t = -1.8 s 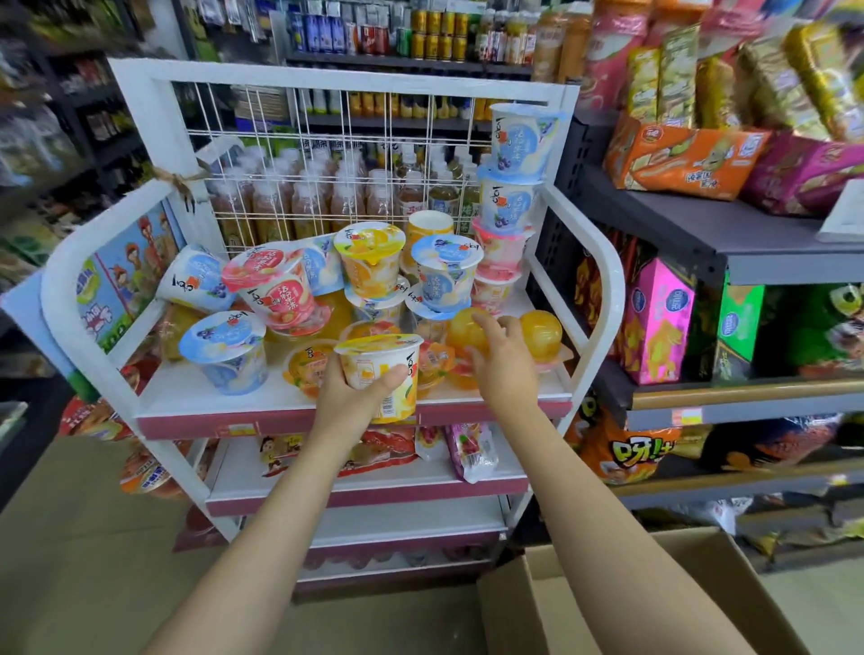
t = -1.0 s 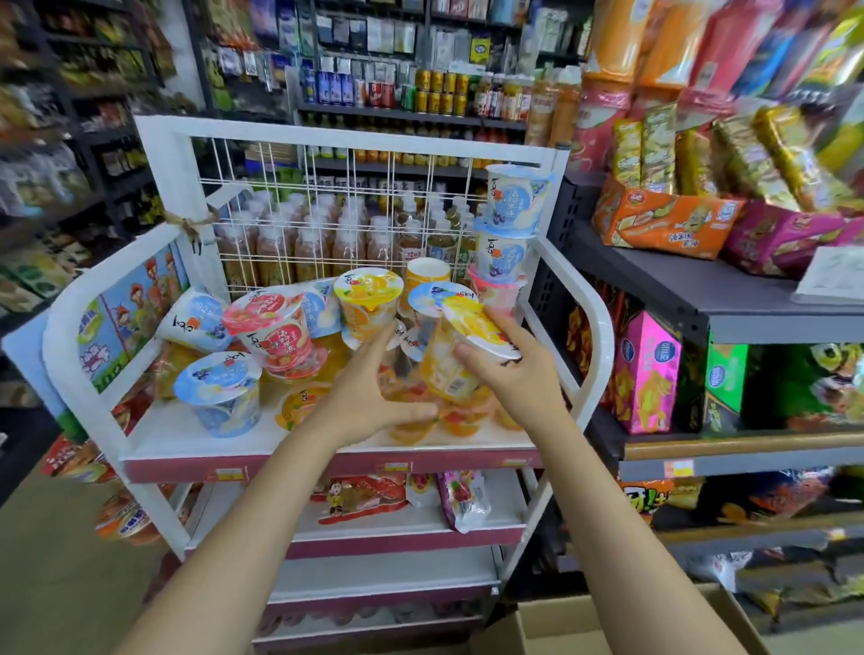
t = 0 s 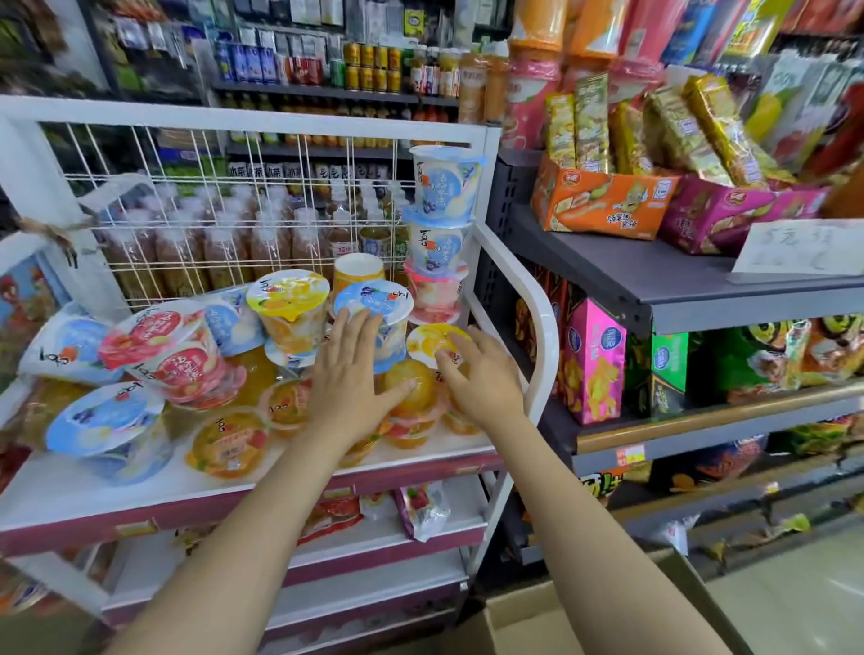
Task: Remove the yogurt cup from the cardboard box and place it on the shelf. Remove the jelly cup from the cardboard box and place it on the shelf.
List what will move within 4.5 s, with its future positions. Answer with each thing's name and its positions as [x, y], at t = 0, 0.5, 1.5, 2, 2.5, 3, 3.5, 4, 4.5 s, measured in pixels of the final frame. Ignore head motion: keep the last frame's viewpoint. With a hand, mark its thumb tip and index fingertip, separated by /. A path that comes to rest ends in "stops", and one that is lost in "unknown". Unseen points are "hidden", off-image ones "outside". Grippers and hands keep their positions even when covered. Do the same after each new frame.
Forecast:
orange jelly cup: hidden hidden outside outside outside [223, 593] [149, 508] [146, 446] [129, 463]
blue yogurt cup: [113, 434] [113, 434] [113, 434] [113, 434] [113, 434] [113, 434] [113, 434] [111, 423] [66, 431]
left hand: [413, 375]/[370, 312] [416, 363]/[392, 314] outside/[521, 651] outside/[525, 649] outside/[578, 609] [199, 606]/[241, 553] [120, 468]/[168, 463] [126, 435]/[115, 401] [72, 443]/[58, 405]
right hand: [441, 351]/[446, 340] [481, 391]/[472, 373] outside outside [584, 618]/[581, 614] [267, 603]/[286, 549] [122, 543]/[168, 449] [106, 469]/[150, 413] [75, 495]/[140, 434]

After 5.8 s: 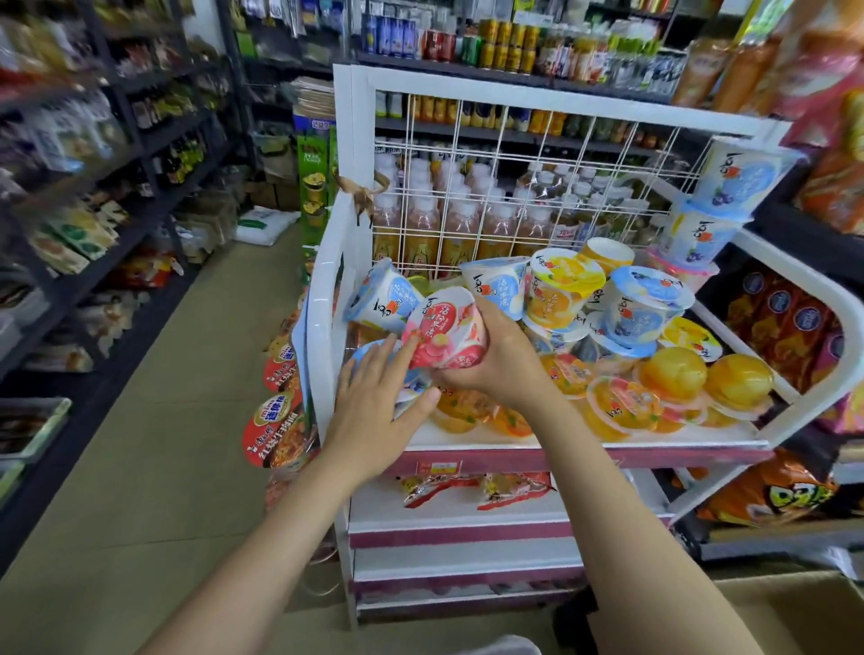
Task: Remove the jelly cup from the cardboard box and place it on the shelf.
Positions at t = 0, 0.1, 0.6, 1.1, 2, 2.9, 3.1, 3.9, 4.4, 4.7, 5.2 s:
pink yogurt cup: [447, 331] [450, 327] [423, 339] [401, 336] [419, 339] stops
yellow yogurt cup with orange print: [560, 288] [560, 288] [560, 288] [560, 288] [591, 276] [606, 351] stops
yellow yogurt cup: [606, 257] [606, 257] [606, 257] [606, 257] [606, 257] [606, 257] [603, 265] [601, 204] [603, 258] [615, 262] [636, 249]
blue yogurt cup: [643, 305] [643, 305] [643, 305] [643, 305] [642, 299] [645, 310] [645, 310] [645, 310] [645, 310] [645, 310] [652, 288]
left hand: [433, 384]/[415, 327] [431, 383]/[399, 319] [430, 383]/[378, 308] [416, 369]/[366, 313] [619, 278]/[586, 256] [625, 264]/[593, 260] [592, 276]/[577, 277] [613, 206]/[587, 204] [608, 253]/[593, 233] [603, 256]/[590, 240] [587, 251]/[576, 249]
right hand: [427, 372]/[451, 301] [431, 364]/[463, 285] [407, 349]/[431, 269] [401, 361]/[413, 285] [631, 308]/[633, 263] [649, 271]/[654, 242] [607, 247]/[608, 217] [622, 205]/[626, 194] [615, 258]/[614, 235] [632, 262]/[628, 249] [641, 299]/[639, 257]

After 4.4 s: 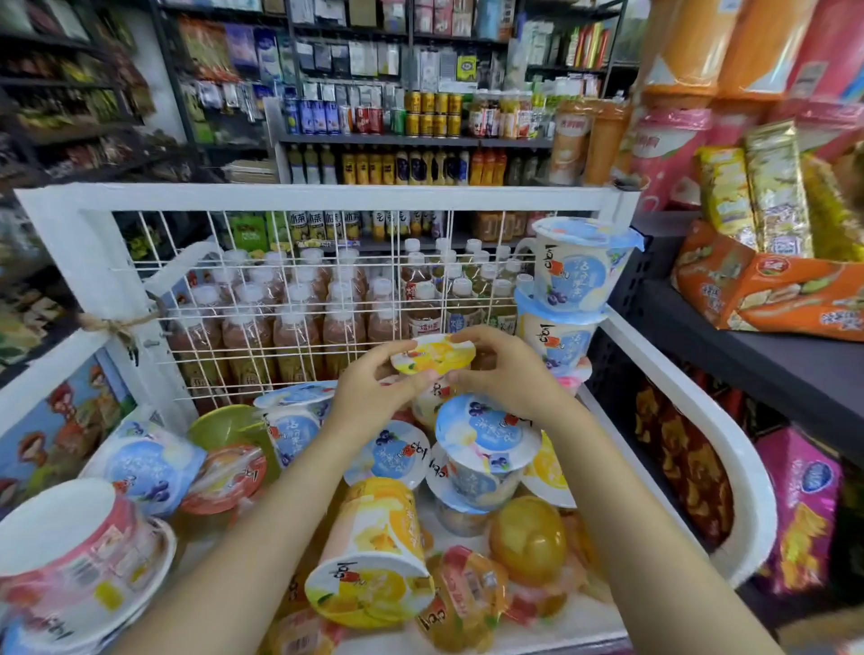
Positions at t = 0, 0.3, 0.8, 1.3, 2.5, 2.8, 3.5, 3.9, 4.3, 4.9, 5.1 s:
yellow yogurt cup: [433, 374] [450, 377] [443, 376] [443, 376] [459, 377] [457, 373] [458, 373] [454, 383] stops
blue yogurt cup: [483, 448] [483, 448] [445, 444] [363, 439] [395, 430] [395, 430] [395, 430] [395, 430] [381, 440] [377, 414] [438, 331]
left hand: [433, 371]/[419, 343] [435, 371]/[426, 348] [370, 389]/[376, 377] [351, 429]/[358, 407] [507, 399]/[489, 368] [504, 399]/[491, 366] [491, 390]/[486, 356] [438, 411]/[421, 364] [425, 425]/[411, 380] [420, 424]/[414, 358] [468, 369]/[456, 298]
right hand: [447, 375]/[451, 340] [462, 381]/[470, 357] [422, 467]/[459, 380] [387, 453]/[395, 403] [508, 419]/[554, 377] [512, 434]/[559, 378] [523, 425]/[565, 378] [447, 453]/[473, 404] [428, 460]/[482, 399] [430, 439]/[453, 382] [432, 386]/[470, 322]

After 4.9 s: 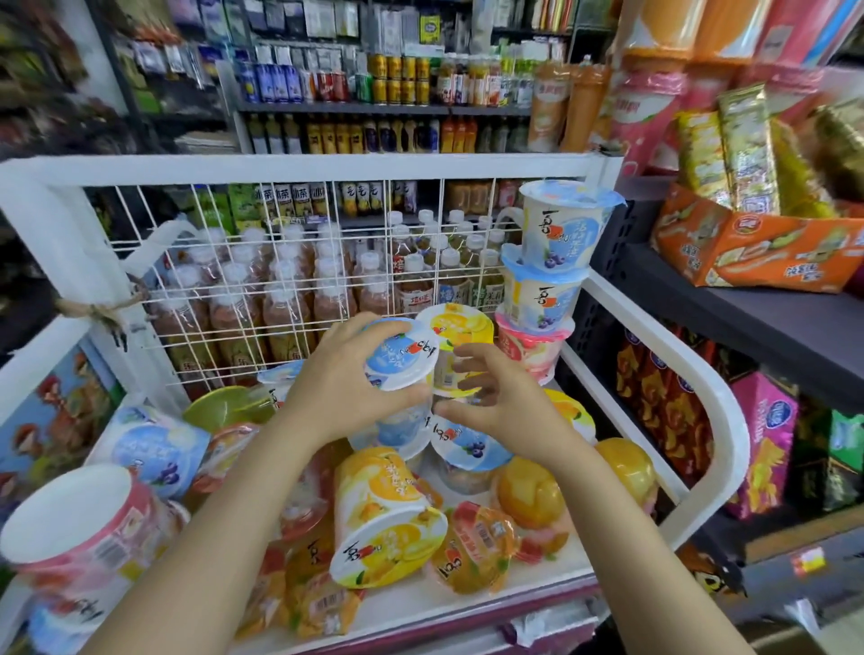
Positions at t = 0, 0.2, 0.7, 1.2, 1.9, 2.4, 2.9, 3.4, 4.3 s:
blue yogurt cup: [398, 378] [454, 295] stops
blue yogurt cup: [282, 382] [282, 382] [282, 382] [324, 407] [312, 398] [276, 390] [266, 388] stops
pink yogurt cup: hidden [385, 374] [385, 374] [385, 374] [385, 374] [385, 374] [385, 374] [369, 371] [361, 383]
left hand: [430, 389]/[416, 327] [475, 332]/[457, 265] [453, 312]/[448, 266] [361, 365]/[339, 336] [330, 403]/[303, 364] [303, 411]/[271, 372] [299, 402]/[264, 372] stops
right hand: [437, 404]/[454, 349] [437, 353]/[468, 290] [458, 329]/[483, 310] [417, 383]/[425, 374] [351, 427]/[357, 395] [338, 433]/[360, 399] [327, 396]/[377, 339] [328, 366]/[365, 338] [336, 397]/[353, 349]

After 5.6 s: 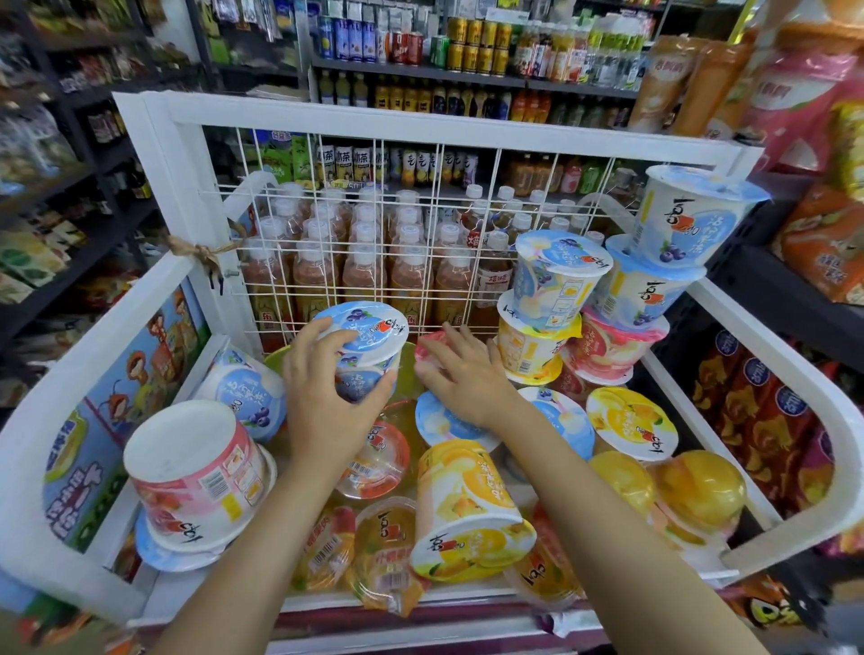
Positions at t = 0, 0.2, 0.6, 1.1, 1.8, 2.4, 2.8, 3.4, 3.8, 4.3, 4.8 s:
yellow yogurt cup with orange print: [468, 512] [468, 512] [468, 512] [468, 512] [468, 512] [475, 524] [470, 544] [466, 533] [429, 361] [463, 280] [461, 274]
blue yogurt cup: [363, 348] [363, 348] [367, 347] [454, 328] [450, 329] [459, 345] stops
pink yogurt cup: [435, 351] [446, 351] [445, 355] [455, 372] stops
left hand: [391, 372]/[354, 337] [391, 373]/[356, 338] [395, 370]/[360, 336] [471, 353]/[441, 310] [436, 365]/[409, 325] [480, 515]/[475, 430] [484, 557]/[493, 470] [467, 521]/[479, 464] [394, 328]/[412, 339] [456, 300]/[431, 265] [438, 322]/[411, 280]
right hand: [418, 364]/[422, 334] [415, 378]/[415, 344] [441, 352]/[434, 335] [495, 402]/[498, 394] [456, 401]/[466, 352] [463, 448]/[470, 389] [459, 452]/[465, 389] [458, 446]/[466, 388] [451, 425]/[451, 350] [470, 305]/[497, 268] [487, 321]/[503, 307]

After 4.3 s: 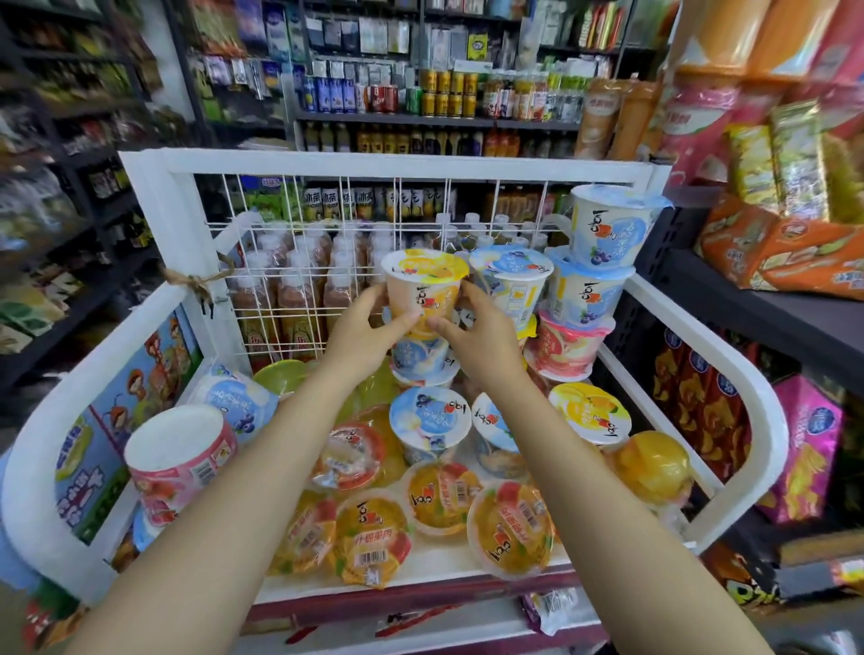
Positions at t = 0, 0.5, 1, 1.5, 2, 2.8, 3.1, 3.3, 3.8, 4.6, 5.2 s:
blue yogurt cup: [612, 228] [612, 228] [612, 228] [612, 228] [612, 228] [612, 228] [612, 228] [612, 228] [612, 228] [632, 244] [612, 355]
orange jelly cup: [512, 528] [512, 528] [512, 528] [512, 528] [512, 528] [509, 522] [504, 516] [491, 495] [501, 493] stops
left hand: [417, 308]/[396, 280] [404, 328]/[379, 295] [383, 403]/[382, 398] [372, 403]/[377, 401] [378, 444]/[374, 412] [468, 504]/[467, 446] [466, 524]/[462, 458] [448, 526]/[460, 460] [488, 372]/[489, 336] [538, 319]/[521, 263] [547, 329]/[523, 275]
right hand: [429, 311]/[453, 279] [446, 325]/[460, 312] [407, 451]/[426, 390] [408, 447]/[433, 397] [408, 416]/[428, 404] [486, 565]/[499, 476] [490, 556]/[489, 468] [472, 533]/[487, 464] [568, 357]/[604, 304] [606, 254]/[675, 215] [581, 372]/[645, 332]

